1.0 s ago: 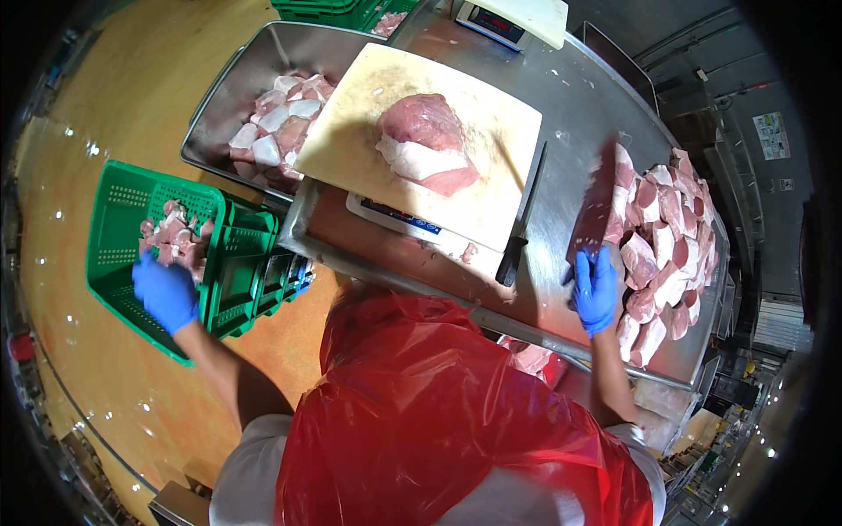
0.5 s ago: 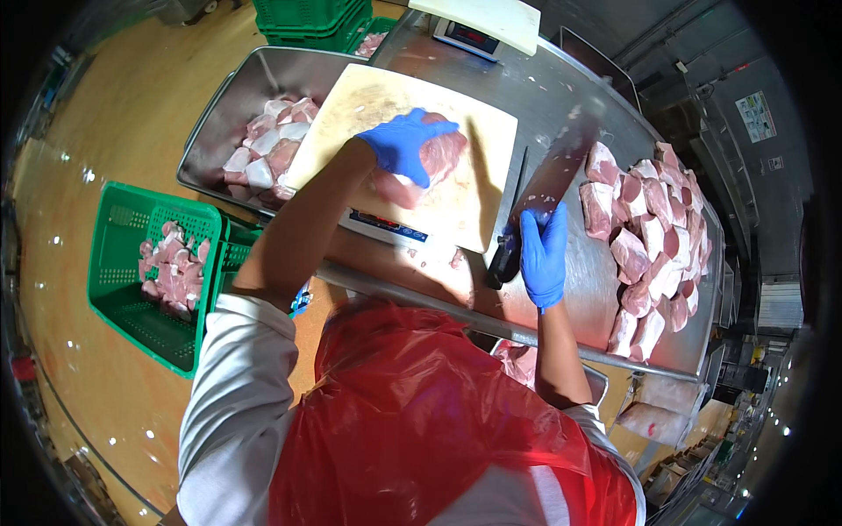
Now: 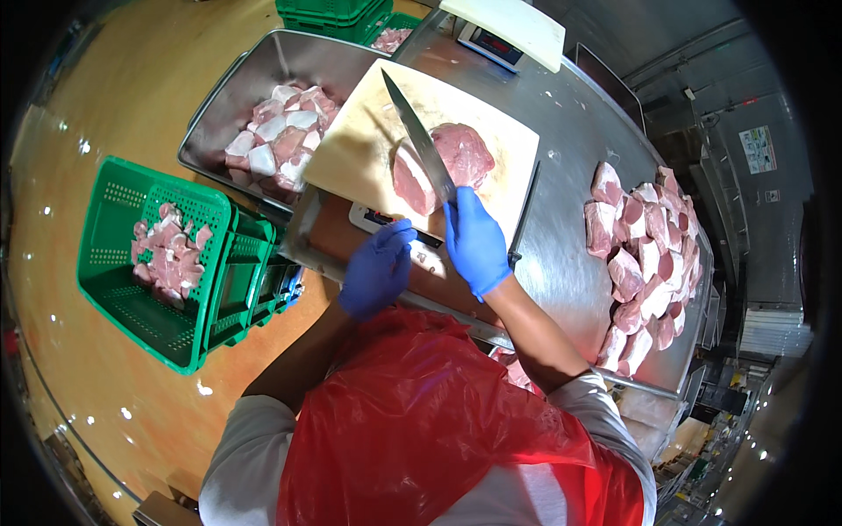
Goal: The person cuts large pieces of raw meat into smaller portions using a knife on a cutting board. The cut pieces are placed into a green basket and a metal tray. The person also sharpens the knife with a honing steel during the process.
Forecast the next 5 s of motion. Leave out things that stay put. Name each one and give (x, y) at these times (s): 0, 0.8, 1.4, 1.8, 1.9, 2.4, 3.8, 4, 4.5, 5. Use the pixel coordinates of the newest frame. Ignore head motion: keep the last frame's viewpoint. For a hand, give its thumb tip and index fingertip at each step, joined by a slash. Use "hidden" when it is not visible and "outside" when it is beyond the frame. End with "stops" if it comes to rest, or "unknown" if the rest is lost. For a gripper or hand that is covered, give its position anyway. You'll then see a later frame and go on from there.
large butcher knife with black handle: (424, 147) (476, 186) (448, 225) (411, 163) (390, 140) (509, 274) (408, 174) (401, 203) (487, 242) (526, 242)
thin pink pork slice: hidden hidden (410, 201) (400, 192) (397, 192) (214, 234) hidden hidden hidden hidden
small pork scrap: hidden hidden hidden hidden hidden hidden hidden hidden (403, 231) (425, 234)
left hand: (406, 246)/(411, 228) (424, 188)/(410, 192) (394, 195)/(390, 206) (380, 202)/(375, 216) (379, 202)/(373, 216) (196, 235)/(195, 229) (416, 226)/(410, 220) (412, 232)/(409, 229) (394, 244)/(391, 237) (381, 251)/(376, 243)
right hand: (449, 208)/(459, 203) (496, 262)/(503, 254) (489, 289)/(491, 273) (454, 239)/(459, 225) (430, 209)/(434, 195) (528, 321)/(534, 312) (444, 236)/(453, 227) (459, 244)/(458, 229) (547, 269)/(544, 263) (570, 259)/(569, 253)

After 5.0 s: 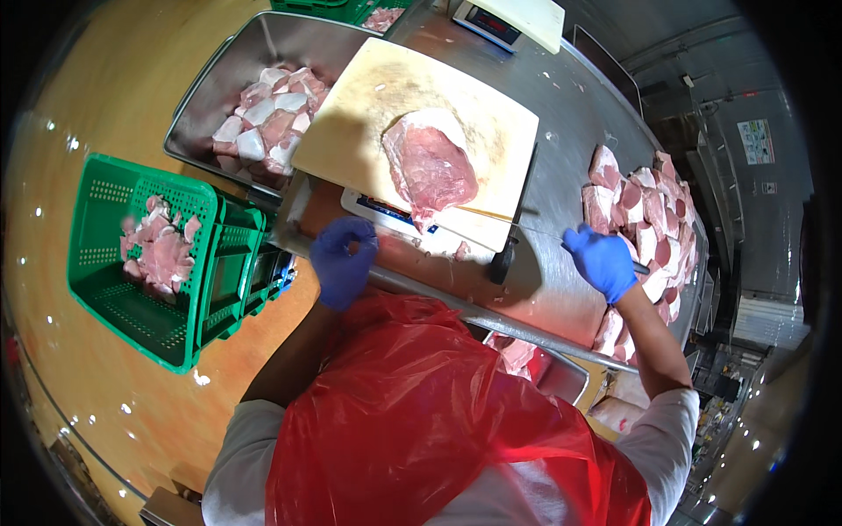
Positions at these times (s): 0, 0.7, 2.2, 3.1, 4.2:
large butcher knife with black handle: (524, 226) (503, 222) (543, 433) (596, 303) (399, 135)
oblong fat-capped pork chunk: (597, 208) (597, 208) (587, 200) (541, 246) (402, 116)
small pork scrap: (420, 220) (382, 226) hidden hidden hidden
left hand: (374, 238)/(369, 230) (367, 233)/(371, 238) (598, 218)/(587, 186) (515, 264)/(517, 223) (388, 170)/(382, 168)
right hand: (569, 245)/(568, 238) (543, 235)/(540, 226) (527, 433)/(524, 428) (585, 313)/(577, 312) (436, 186)/(445, 181)

